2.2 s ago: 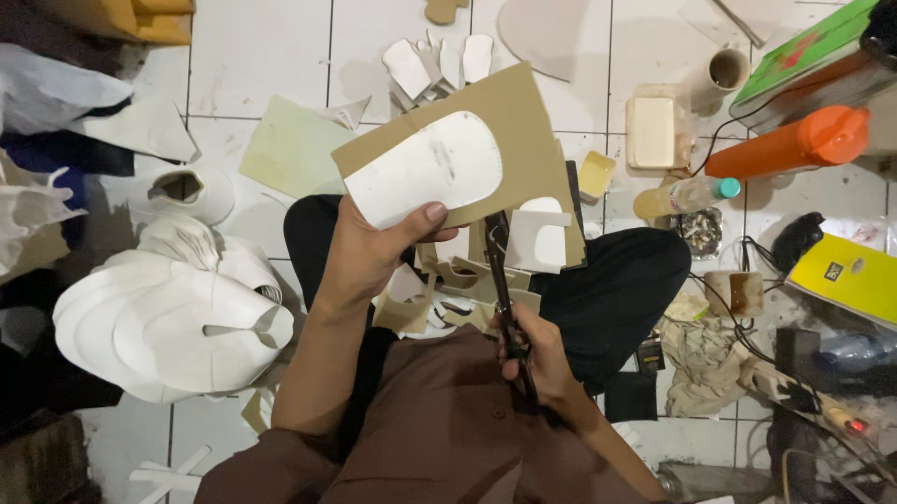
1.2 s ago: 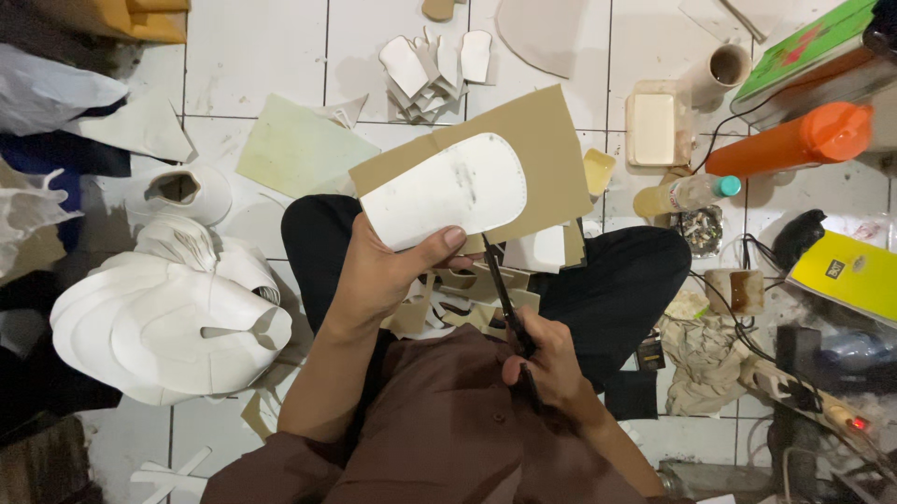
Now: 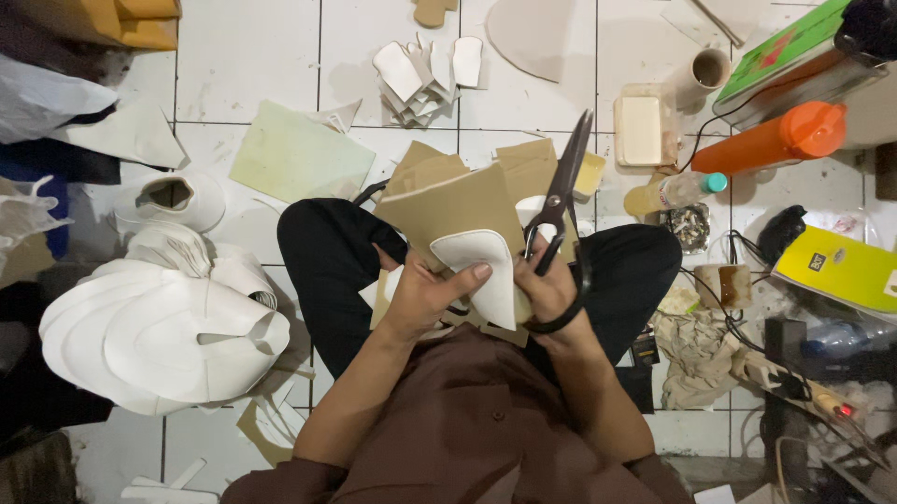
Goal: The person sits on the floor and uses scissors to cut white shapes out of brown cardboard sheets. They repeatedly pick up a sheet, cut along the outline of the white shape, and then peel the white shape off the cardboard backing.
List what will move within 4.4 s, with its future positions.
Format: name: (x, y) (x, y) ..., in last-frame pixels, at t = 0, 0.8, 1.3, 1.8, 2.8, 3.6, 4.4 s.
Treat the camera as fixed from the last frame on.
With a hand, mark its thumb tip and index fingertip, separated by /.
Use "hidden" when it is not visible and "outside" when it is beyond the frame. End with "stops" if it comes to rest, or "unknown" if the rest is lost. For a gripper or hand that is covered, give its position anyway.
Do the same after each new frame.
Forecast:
black scissors: (556, 217) (515, 292) (523, 297) (521, 305) (528, 329) (540, 319) (542, 354)
brown cardboard with smudged white shape: (462, 249) (461, 233) (476, 246) (474, 255) (456, 272) (474, 247) (443, 286)
left hand: (491, 271)/(483, 241) (476, 245)/(448, 211) (494, 247)/(468, 217) (483, 248)/(472, 240) (488, 279)/(469, 281) (469, 240)/(455, 234) (471, 273)/(464, 245)
right hand: (509, 242)/(507, 236) (514, 328)/(480, 290) (517, 334)/(490, 306) (532, 357)/(493, 342) (555, 384)/(529, 371) (572, 377)/(530, 364) (585, 399)/(550, 388)

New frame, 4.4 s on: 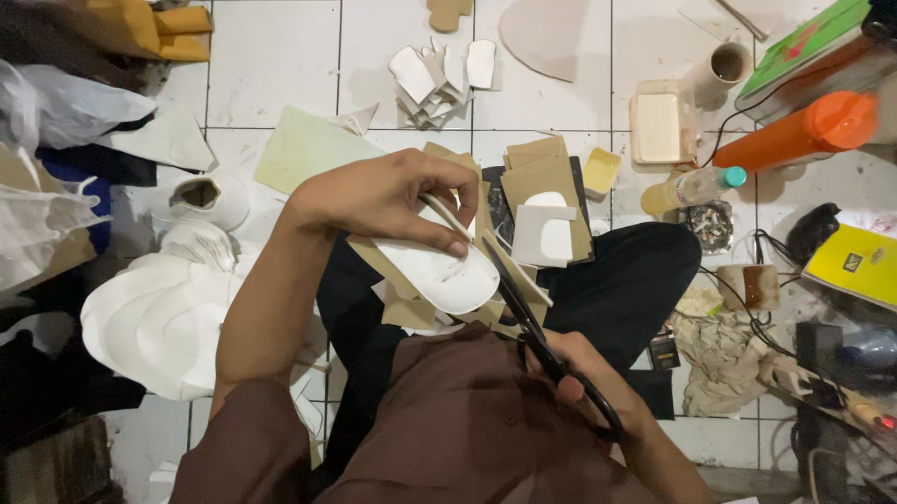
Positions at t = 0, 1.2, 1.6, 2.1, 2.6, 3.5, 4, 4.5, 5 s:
black scissors: (538, 340) (562, 346) (543, 366) (569, 396) (603, 435) (603, 435) hidden hidden hidden
brown cardboard with smudged white shape: (437, 269) (428, 326) (455, 377) (382, 320) (460, 339) (494, 301) (504, 283) (520, 254) (506, 255)
brown notched cardboard offcut: (521, 277) (485, 294) (495, 316) (505, 360) (493, 303) hidden hidden hidden hidden
left hand: (464, 256)/(457, 229) (434, 307)/(461, 284) (458, 353)/(476, 339) (369, 317)/(377, 288) (451, 336)/(454, 328) (501, 345)/(483, 279) (471, 272)/(485, 268) (490, 238)/(504, 228) (506, 249)/(504, 253)
right hand: (577, 382)/(549, 378) (562, 375)/(591, 362) (546, 394)/(573, 350) (519, 362)/(513, 330) (470, 375)/(472, 366) (486, 339)/(493, 311) (569, 268)/(551, 278) (563, 233)/(553, 240) (556, 226)/(553, 235)

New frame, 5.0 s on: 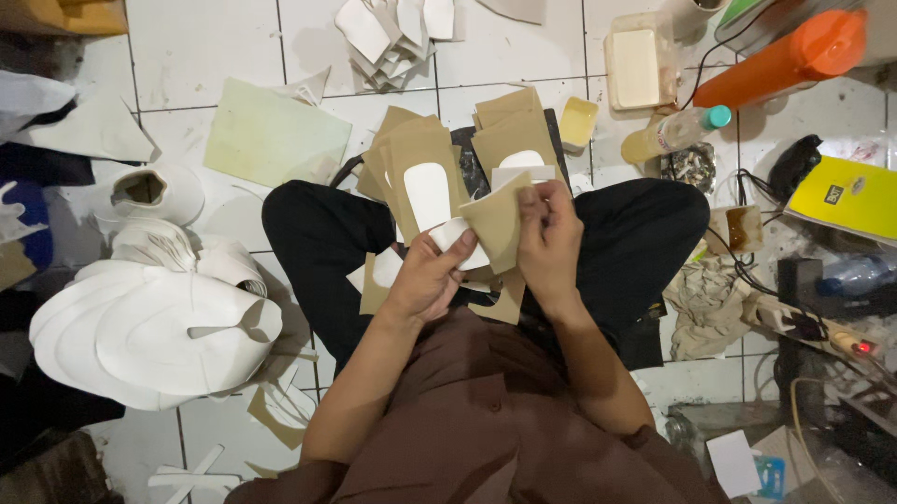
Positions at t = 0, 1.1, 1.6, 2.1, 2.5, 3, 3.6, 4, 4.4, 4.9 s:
brown cardboard with smudged white shape: (484, 228) (456, 219) (470, 220) (454, 211) (457, 212) (448, 225) (446, 218) (456, 227) (454, 228) (447, 220)
left hand: (483, 224)/(481, 228) (461, 198)/(462, 192) (456, 199)/(464, 199) (491, 212)/(465, 220) (484, 219)/(471, 200) (461, 213)/(450, 211) (474, 222)/(452, 219) (478, 237)/(460, 244) (468, 213)/(459, 202) (480, 220)/(458, 228)
right hand: (536, 191)/(533, 201) (484, 210)/(489, 199) (512, 202)/(504, 205) (484, 210)/(488, 200) (498, 197)/(488, 203) (470, 218)/(479, 213) (505, 215)/(506, 206) (482, 210)/(484, 216) (475, 212)/(483, 199) (476, 204)/(484, 200)

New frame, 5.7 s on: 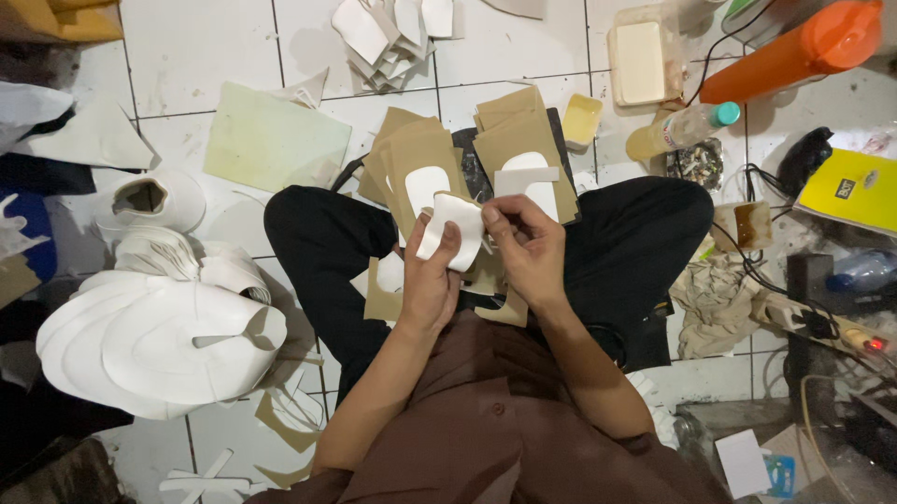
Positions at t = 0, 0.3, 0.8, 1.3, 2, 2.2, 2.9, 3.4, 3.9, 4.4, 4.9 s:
brown cardboard with smudged white shape: (451, 231) (453, 232) (450, 234) (486, 244) (477, 258) (473, 249) (480, 255) (481, 250) (484, 244) (480, 242) (470, 242)
left hand: (458, 214)/(452, 213) (463, 219)/(450, 215) (449, 223)/(440, 213) (470, 237)/(439, 196) (466, 222)/(460, 223) (457, 216)/(451, 211) (484, 248)/(470, 230) (468, 229)/(459, 227) (483, 231)/(482, 221) (469, 216)/(465, 217) (468, 199)/(462, 195)
right hand: (487, 211)/(485, 210) (477, 218)/(487, 200) (473, 225)/(483, 221) (509, 203)/(507, 206) (497, 211)/(498, 218) (474, 228)/(486, 210) (487, 238)/(497, 222) (510, 217)/(511, 217) (500, 218)/(499, 214) (503, 203)/(503, 222) (471, 229)/(487, 207)

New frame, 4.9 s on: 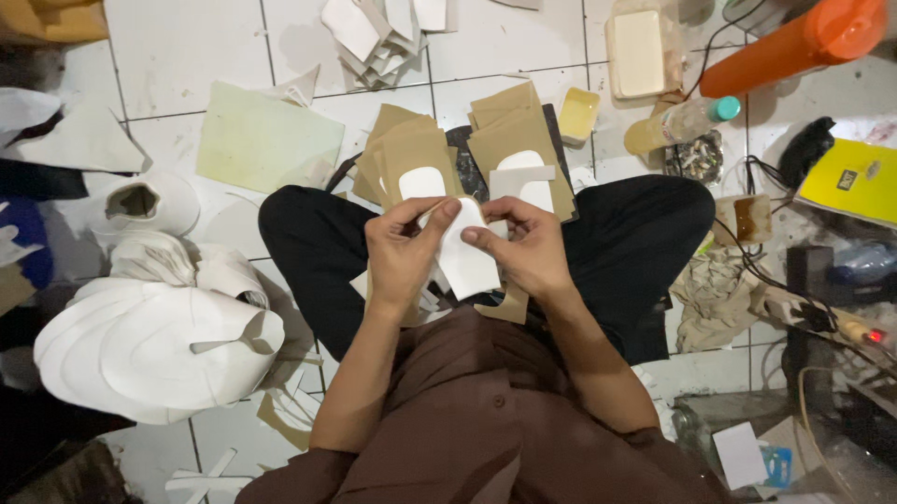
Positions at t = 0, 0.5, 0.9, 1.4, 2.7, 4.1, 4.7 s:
brown cardboard with smudged white shape: (464, 248) (474, 233) (473, 219) (480, 230) (467, 226) stops
left hand: (461, 206)/(456, 202) (461, 218)/(451, 211) (447, 198)/(448, 190) (448, 203)/(451, 201) (466, 208)/(462, 208) (471, 186)/(467, 188) (459, 206)/(450, 204)
right hand: (466, 234)/(481, 212) (487, 201)/(495, 195) (492, 200)/(498, 194) (512, 194)/(504, 196) (471, 213)/(484, 190) (475, 191)/(482, 186) (470, 208)/(482, 184)

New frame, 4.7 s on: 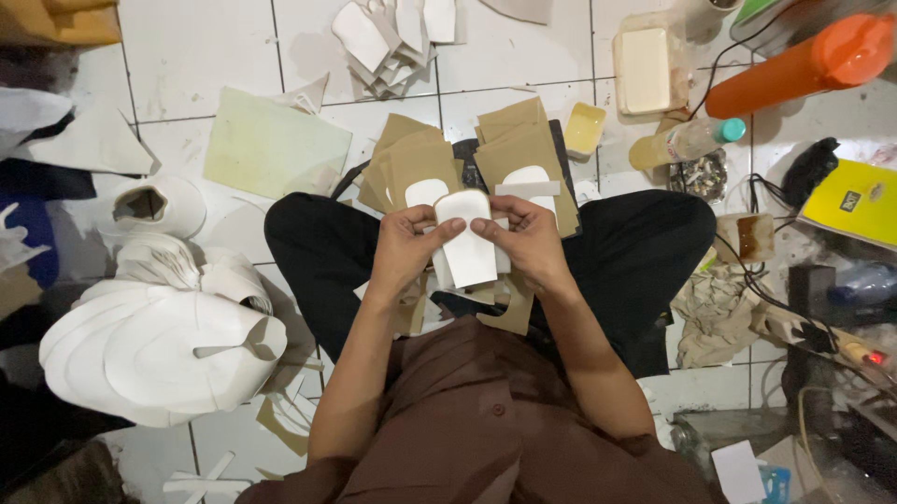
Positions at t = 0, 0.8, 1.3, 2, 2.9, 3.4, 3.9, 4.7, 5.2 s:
black scissors: hidden hidden hidden hidden (628, 305) (624, 307) (641, 304) (591, 258) (512, 326)
brown cardboard with smudged white shape: (467, 239) (476, 211) (350, 39) stops
brown cardboard sheet with white shape: (524, 174) (524, 174) (524, 174) (524, 174) (529, 183) (527, 178) (525, 190) (436, 168) (447, 163)
grey notched offcut: (527, 193) (527, 193) (527, 193) (529, 219) hidden hidden hidden hidden hidden
left hand: (461, 223)/(452, 220) (482, 228)/(469, 202) (357, 44)/(343, 62) (521, 238)/(517, 193) (525, 210)/(508, 176) (529, 197)/(506, 137) (529, 204)/(492, 170) (437, 231)/(389, 178) (427, 229)/(373, 177)
right hand: (472, 225)/(484, 200) (484, 203)/(499, 185) (551, 200)/(549, 190) (589, 383)/(596, 357) (610, 317)/(637, 317) (598, 309)/(616, 315) (610, 304)/(628, 309) (547, 320)/(547, 260) (507, 395)/(494, 335)

